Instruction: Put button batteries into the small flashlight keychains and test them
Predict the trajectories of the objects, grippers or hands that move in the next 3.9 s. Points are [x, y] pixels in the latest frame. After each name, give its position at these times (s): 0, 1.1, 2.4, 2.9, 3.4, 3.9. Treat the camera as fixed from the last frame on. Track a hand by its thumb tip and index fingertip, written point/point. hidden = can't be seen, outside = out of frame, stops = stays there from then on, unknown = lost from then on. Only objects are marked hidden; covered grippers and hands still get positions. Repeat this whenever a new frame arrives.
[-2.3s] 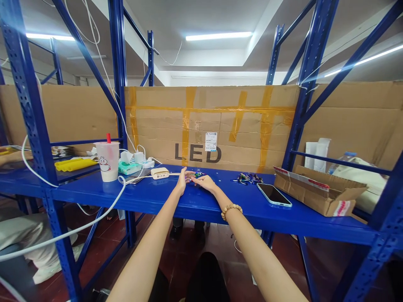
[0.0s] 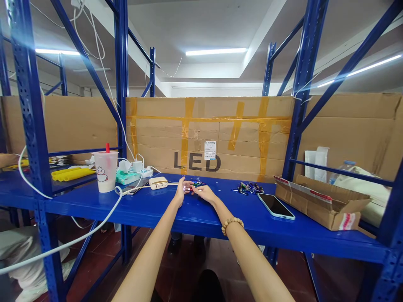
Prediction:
small red flashlight keychain: [188, 189] [189, 189] [191, 194] [197, 195] [217, 186] hidden
left hand: [184, 176]/[194, 183] [185, 177]/[194, 184] [184, 179]/[192, 188] [181, 182]/[187, 186] [205, 199]/[206, 202] [194, 181]/[195, 183]
right hand: [191, 186]/[191, 194] [190, 188]/[192, 196] [191, 188]/[193, 198] [196, 187]/[200, 199] [219, 186]/[217, 186] [227, 184]/[224, 185]

